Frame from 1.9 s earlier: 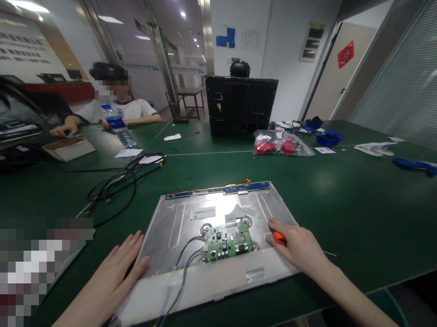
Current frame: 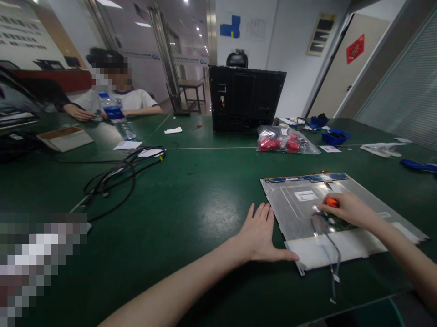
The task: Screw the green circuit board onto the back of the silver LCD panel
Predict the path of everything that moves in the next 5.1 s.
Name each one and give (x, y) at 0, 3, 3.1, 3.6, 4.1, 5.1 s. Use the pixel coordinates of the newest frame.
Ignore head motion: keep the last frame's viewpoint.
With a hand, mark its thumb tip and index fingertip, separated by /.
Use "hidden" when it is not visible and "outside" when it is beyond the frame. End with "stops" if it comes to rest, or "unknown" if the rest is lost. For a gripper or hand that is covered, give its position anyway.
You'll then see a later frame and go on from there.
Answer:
silver LCD panel with green circuit board: (331, 216) (369, 190) (348, 201) (302, 230) (260, 237) (232, 246)
orange and black screwdriver: (333, 203) (349, 217) (321, 235) (229, 305) (323, 292) (286, 212)
left hand: (301, 263)/(276, 207) (318, 296)/(303, 249) (306, 264)/(295, 232) (263, 214)/(255, 199) (227, 224)/(223, 204) (216, 223)/(217, 223)
right hand: (317, 202)/(327, 209) (340, 213)/(346, 216) (313, 228)/(318, 224) (219, 307)/(234, 259) (288, 262)/(261, 248) (291, 189)/(280, 209)

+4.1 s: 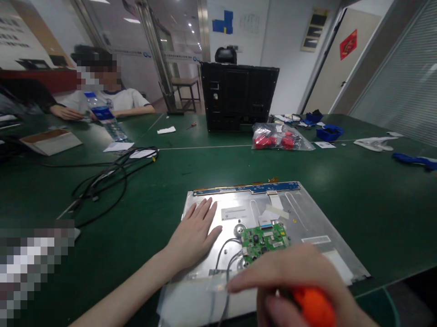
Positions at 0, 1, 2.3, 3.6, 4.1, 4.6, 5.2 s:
silver LCD panel with green circuit board: (254, 240) (223, 253) stops
orange and black screwdriver: (314, 307) (280, 212) (256, 198) (235, 202) stops
left hand: (221, 226)/(217, 206) (209, 226)/(211, 226) (215, 227)/(214, 230) (208, 249)/(213, 245) (210, 255)/(215, 246) (203, 250)/(213, 247) (208, 250)/(211, 254)
right hand: (278, 272)/(249, 258) (285, 188)/(275, 209) (263, 177)/(253, 198) (237, 178)/(233, 198) stops

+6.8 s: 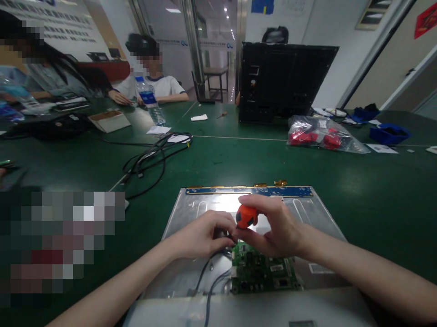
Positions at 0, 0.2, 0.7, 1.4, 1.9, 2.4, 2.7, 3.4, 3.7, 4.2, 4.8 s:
orange and black screwdriver: (246, 217) (245, 215) (242, 218) (240, 222) (239, 223) (238, 221) (239, 223) (237, 224) (235, 224) (242, 223) (240, 224)
right hand: (239, 232)/(238, 203) (240, 233)/(240, 202) (236, 236)/(236, 207) (247, 235)/(232, 216) (252, 230)/(231, 214) (247, 233)/(230, 209) (253, 228)/(232, 212) (253, 233)/(232, 216) (251, 229)/(230, 215) (249, 233)/(240, 214) (250, 235)/(231, 209)

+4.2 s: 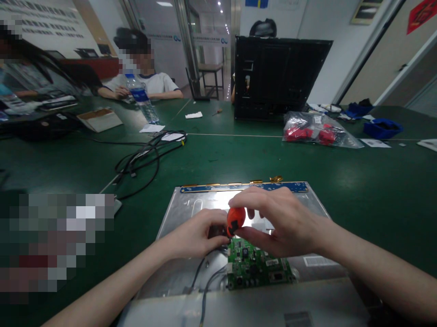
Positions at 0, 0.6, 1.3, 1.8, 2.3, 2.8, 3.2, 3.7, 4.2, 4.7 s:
right hand: (242, 230)/(233, 211) (243, 232)/(223, 207) (242, 232)/(223, 213) (245, 229)/(223, 212) (248, 229)/(224, 211) (240, 235)/(225, 215) (246, 226)/(225, 210) (240, 240)/(223, 211) (242, 234)/(225, 212) (249, 225)/(223, 207)

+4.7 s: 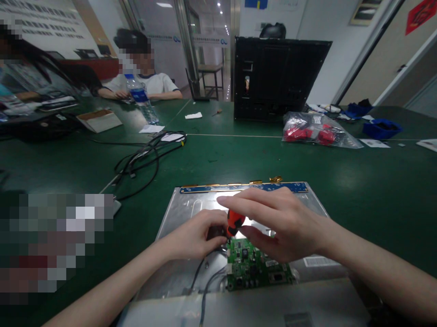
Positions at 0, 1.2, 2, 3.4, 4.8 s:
right hand: (249, 226)/(223, 207) (239, 238)/(225, 220) (239, 235)/(224, 215) (241, 230)/(225, 215) (246, 226)/(227, 210)

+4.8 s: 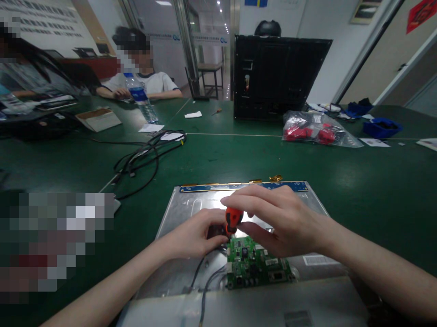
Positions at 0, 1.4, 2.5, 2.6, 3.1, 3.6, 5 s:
right hand: (246, 225)/(226, 208) (241, 228)/(225, 208) (246, 221)/(226, 205) (247, 221)/(226, 206) (238, 236)/(229, 207) (242, 226)/(226, 209) (244, 230)/(224, 208)

